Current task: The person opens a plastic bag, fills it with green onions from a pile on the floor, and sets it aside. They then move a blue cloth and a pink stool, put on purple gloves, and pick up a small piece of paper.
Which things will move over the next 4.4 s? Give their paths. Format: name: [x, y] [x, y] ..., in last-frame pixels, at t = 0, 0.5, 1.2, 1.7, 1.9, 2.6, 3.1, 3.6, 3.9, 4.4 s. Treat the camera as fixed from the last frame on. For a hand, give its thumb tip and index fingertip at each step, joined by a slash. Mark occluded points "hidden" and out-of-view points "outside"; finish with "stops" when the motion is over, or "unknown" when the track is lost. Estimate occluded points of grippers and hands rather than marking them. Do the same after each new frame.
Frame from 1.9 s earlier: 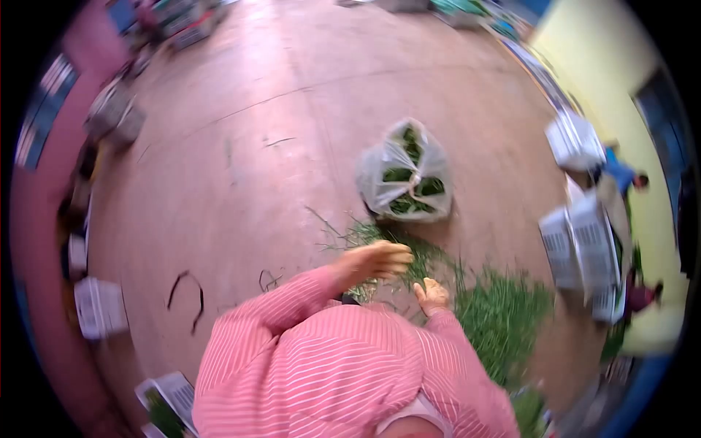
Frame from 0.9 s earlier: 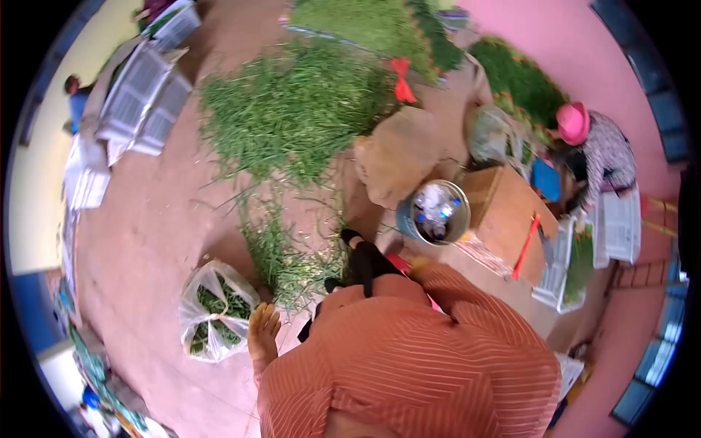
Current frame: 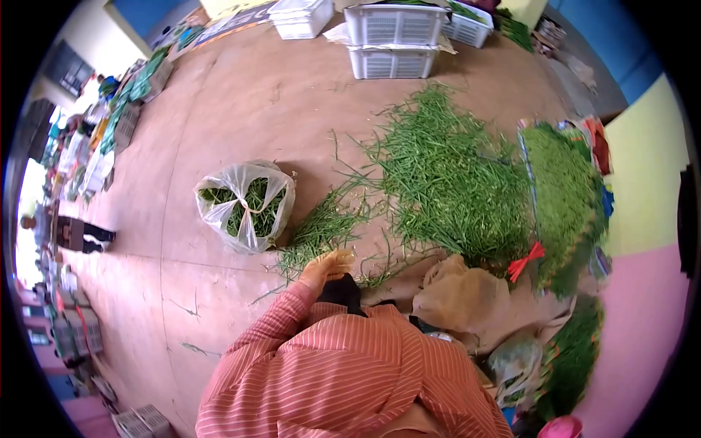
yellow rubber glove: hidden hidden hidden [335, 183] [328, 191] [320, 183] [318, 205] [406, 331] [450, 353] [474, 330]
yellow rubber glove: [328, 267] [297, 263] [375, 292] [424, 357] [461, 382] [494, 356] [483, 310] [481, 322] [476, 339] [491, 316]
left hand: [333, 253]/[347, 254] [297, 249]/[304, 246] [364, 286]/[363, 283] [414, 355]/[414, 372] [448, 382]/[455, 400] [484, 356]/[489, 377] [472, 314]/[472, 324] [481, 342]/[462, 334] [472, 360]/[457, 357] [496, 331]/[488, 334]
right hand: [435, 334]/[439, 333] [441, 250]/[445, 247] [381, 155]/[382, 154] [345, 196]/[344, 196] [338, 200]/[336, 201] [332, 195]/[330, 194] [335, 210]/[333, 214] [422, 338]/[424, 332] [459, 372]/[470, 358] [481, 350]/[490, 341]

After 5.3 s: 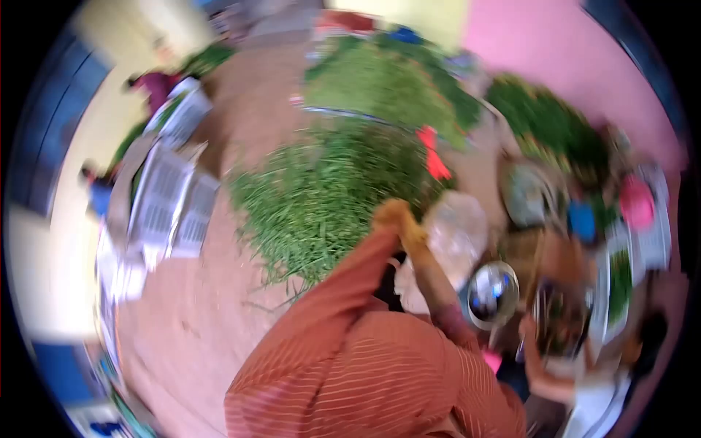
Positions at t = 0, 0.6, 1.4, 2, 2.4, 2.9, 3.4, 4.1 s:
yellow rubber glove: [409, 228] [473, 287] [498, 304] [506, 296] [518, 248] [515, 257] [537, 216] [531, 212]
yellow rubber glove: [389, 216] [467, 268] [492, 274] [510, 267] [529, 210] [533, 232] [542, 191] [551, 197]
left hand: [400, 210]/[397, 211] [488, 273]/[486, 281] [510, 285]/[502, 298] [536, 278]/[523, 289] [544, 212]/[534, 222] [559, 173]/[558, 187] [539, 179]/[536, 203] [550, 185]/[546, 194]
right hand: [440, 247]/[420, 238] [463, 287]/[472, 279] [502, 301]/[497, 298] [511, 292]/[507, 290] [530, 240]/[527, 238] [535, 239]/[529, 241] [551, 198]/[547, 200] [557, 200]/[545, 216]

